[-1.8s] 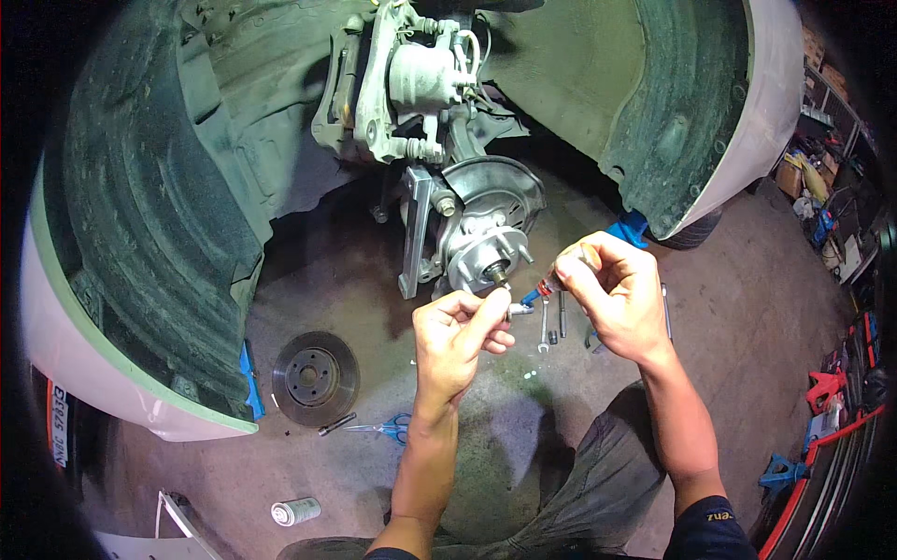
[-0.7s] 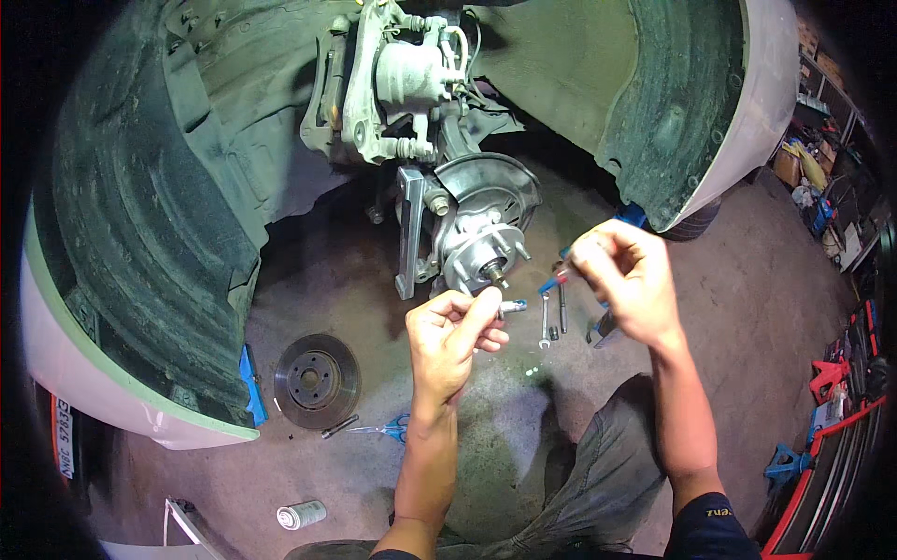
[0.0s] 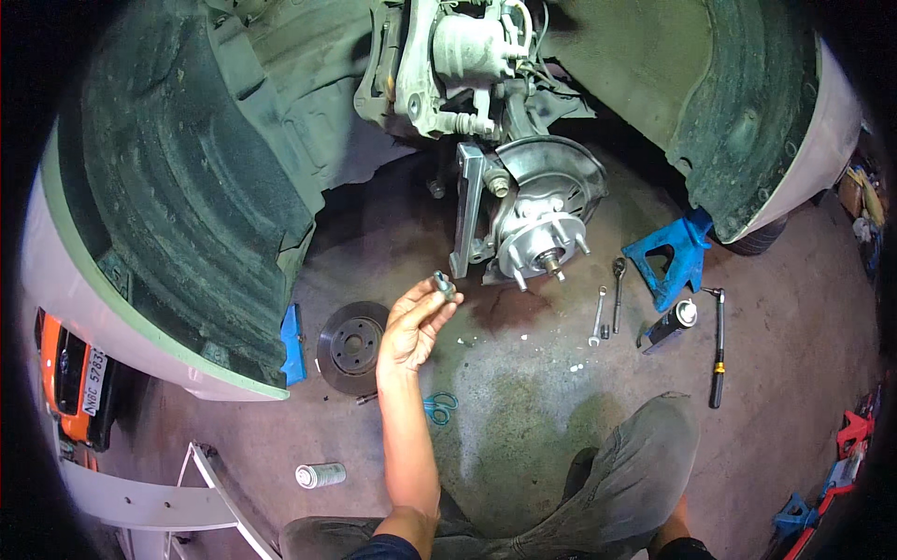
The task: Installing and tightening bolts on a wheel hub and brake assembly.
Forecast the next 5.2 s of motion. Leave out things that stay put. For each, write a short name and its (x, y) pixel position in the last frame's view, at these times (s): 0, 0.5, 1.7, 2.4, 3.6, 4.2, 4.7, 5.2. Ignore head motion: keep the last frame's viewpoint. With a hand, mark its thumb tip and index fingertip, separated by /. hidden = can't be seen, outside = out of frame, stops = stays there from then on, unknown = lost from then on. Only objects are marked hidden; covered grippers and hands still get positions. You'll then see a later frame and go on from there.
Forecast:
silver bolt: (443, 284) (487, 296) (477, 270) (477, 268) (478, 266) (485, 254) (488, 258) (479, 258)
left hand: (435, 293)/(442, 282) (482, 312)/(490, 284) (482, 274)/(475, 237) (479, 275)/(475, 237) (474, 273)/(474, 242) (473, 276)/(473, 240) (477, 273)/(478, 242) (452, 249)/(462, 245)
right hand: (700, 402)/(705, 407) (708, 345)/(718, 325) (487, 284)/(499, 275) (487, 280)/(495, 272) (484, 271)/(493, 264) (493, 254)/(488, 278) (500, 255)/(485, 280) (497, 257)/(475, 278)

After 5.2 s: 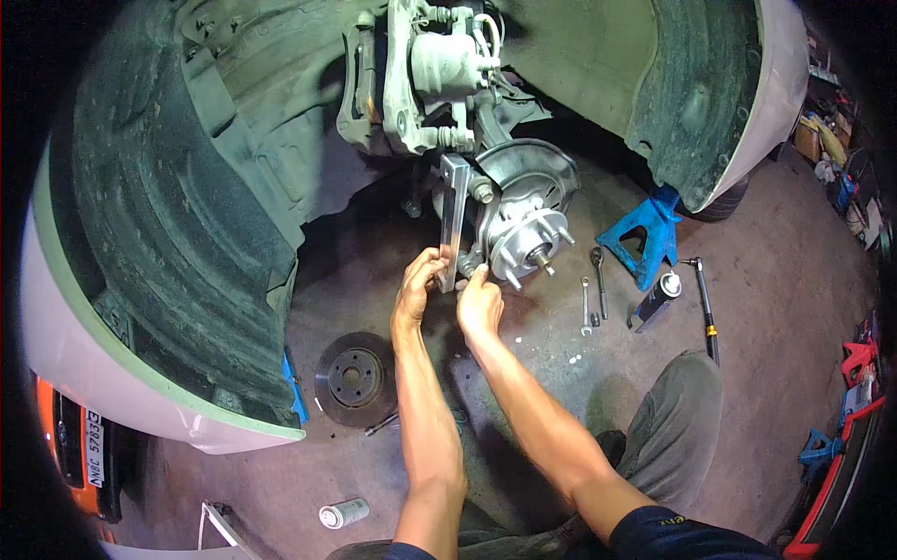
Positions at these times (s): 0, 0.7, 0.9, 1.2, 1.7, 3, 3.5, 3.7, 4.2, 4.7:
black socket: (594, 319) (594, 319) (594, 319) (594, 319) hidden (497, 197) (483, 192) (493, 198) (476, 201) (466, 189)
left hand: (440, 263)/(448, 257) (434, 246)/(453, 247) (425, 249)/(442, 251) (438, 243)/(454, 245) (447, 194)/(445, 185) (447, 171)/(458, 196) (447, 167)/(453, 195) (443, 167)/(453, 191) (424, 176)/(433, 189) (413, 217)/(405, 238)
right hand: (484, 263)/(465, 289) (479, 259)/(473, 279) (464, 266)/(468, 287) (484, 254)/(472, 281) (588, 328)/(589, 318) (487, 218)/(509, 206) (500, 194)/(469, 232) (481, 200)/(481, 224) (462, 206)/(477, 224) (517, 303)/(511, 327)

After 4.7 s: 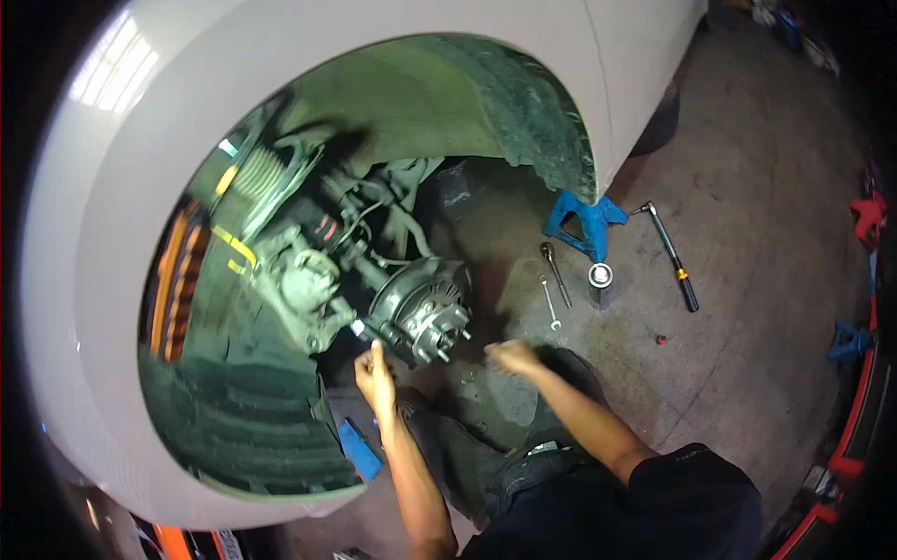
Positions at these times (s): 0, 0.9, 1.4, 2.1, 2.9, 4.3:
black socket: (385, 335) (407, 324) (419, 323) hidden hidden hidden
steel ratchet wrench: (556, 274) (568, 301) (481, 351) (457, 266) (419, 275) (448, 295)
left hand: (375, 344)/(380, 350) (385, 336)/(403, 332) (406, 321)/(426, 317) (419, 310)/(430, 308) (416, 319)/(428, 313) (413, 312)/(430, 305)
right hand: (486, 344)/(492, 359) (568, 326)/(575, 325) (475, 361)/(488, 339) (449, 329)/(445, 313) (429, 317)/(429, 311) (429, 340)/(446, 299)

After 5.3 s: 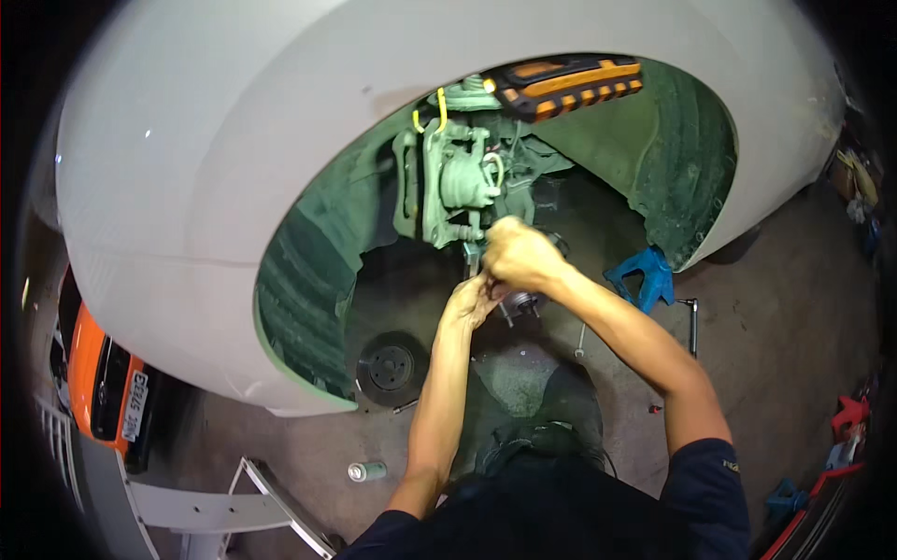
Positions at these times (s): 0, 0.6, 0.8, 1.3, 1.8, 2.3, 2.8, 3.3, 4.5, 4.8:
steel ratchet wrench: (502, 252) (544, 232) (531, 225) (551, 256) (564, 239) (544, 249) (526, 248) (540, 252) (552, 342) (535, 371)
left hand: (484, 266)/(498, 267) (500, 262)/(511, 262) (505, 258)/(513, 259) (507, 252)/(519, 259) (503, 254)/(517, 265) (492, 250)/(511, 259) (468, 276)/(504, 264) (470, 271)/(502, 268) (503, 336)/(519, 337) (512, 323)/(514, 333)
right hand: (497, 289)/(508, 268) (514, 280)/(512, 248) (522, 275)/(514, 237) (561, 252)/(578, 221) (499, 145)/(519, 133) (549, 202)/(569, 200) (516, 208)/(537, 201) (512, 202)/(529, 193) (570, 315)/(586, 320) (520, 361)/(528, 334)

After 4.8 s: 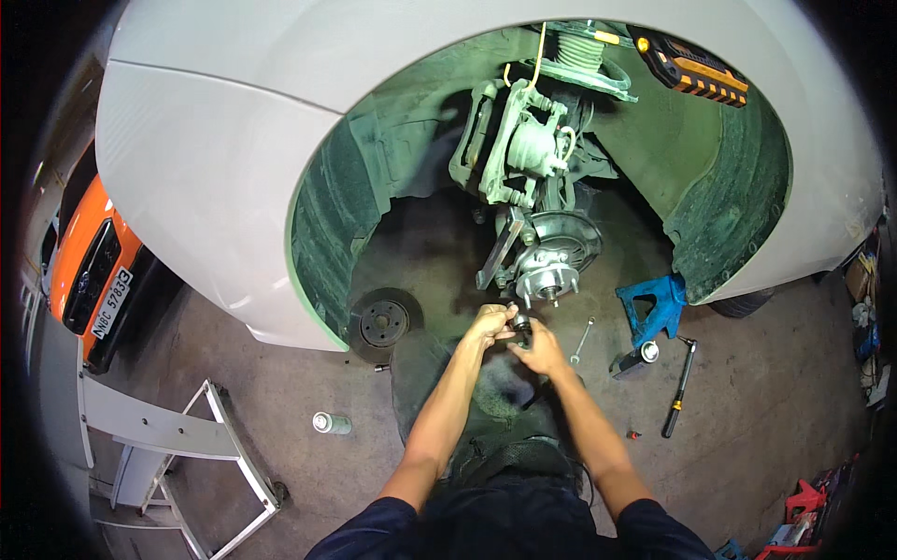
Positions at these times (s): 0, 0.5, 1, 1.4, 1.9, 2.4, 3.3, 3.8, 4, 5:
black socket: (520, 322) (513, 300) (508, 293) hidden hidden hidden (508, 297) stops
steel ratchet wrench: (533, 357) (509, 314) (487, 325) (447, 304) (454, 292) (447, 299) (503, 315) (516, 312) (519, 318) (524, 335)
left hand: (522, 302)/(521, 313) (517, 284)/(515, 290) (428, 253)/(434, 261) (406, 337)/(397, 335) (383, 348)/(377, 346) (383, 351)/(374, 348) (420, 312)/(413, 306) (519, 308)/(498, 293) (520, 304)/(508, 301) (511, 298)/(500, 292)
right hand: (521, 343)/(534, 318) (500, 302)/(525, 297) (497, 295)/(498, 301) (492, 288)/(484, 291) (488, 284)/(485, 290) (487, 285)/(480, 291) (508, 306)/(518, 307) (501, 306)/(503, 316) (522, 310)/(536, 306) (544, 378)/(547, 374)

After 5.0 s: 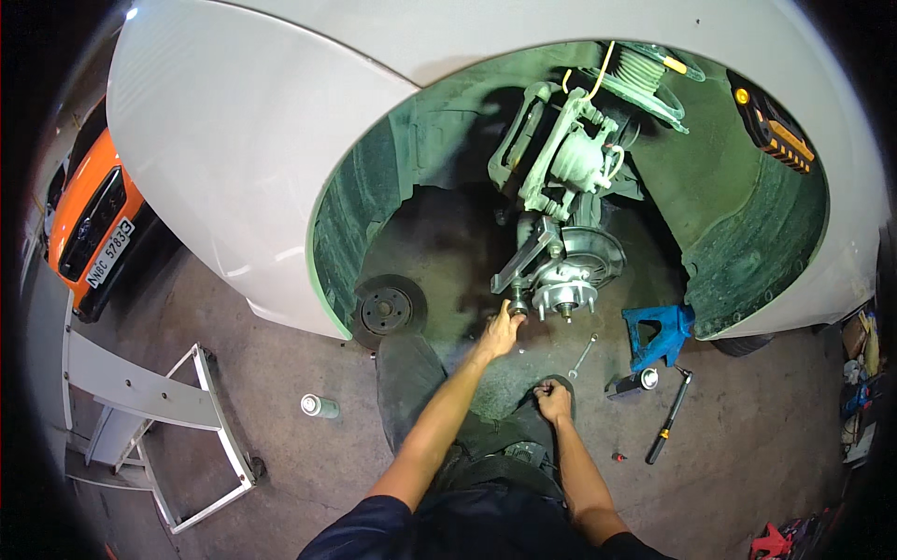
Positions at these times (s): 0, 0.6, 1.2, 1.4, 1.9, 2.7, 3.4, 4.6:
steel ratchet wrench: (526, 344) (514, 328) (506, 320) (476, 313) (494, 314) (461, 295) (487, 289) (482, 323)
left hand: (518, 307)/(508, 299) (516, 315)/(502, 302) (500, 262)/(502, 267) (507, 247)/(512, 268) (509, 245)/(517, 263) (472, 274)/(451, 256) (479, 294)/(474, 283) (482, 331)/(468, 331)
right hand: (538, 390)/(542, 386) (513, 320)/(523, 320) (509, 305)/(535, 314) (521, 295)/(498, 313) (507, 291)/(518, 310) (511, 291)/(501, 295) (518, 287)/(513, 288) (518, 306)/(523, 316)

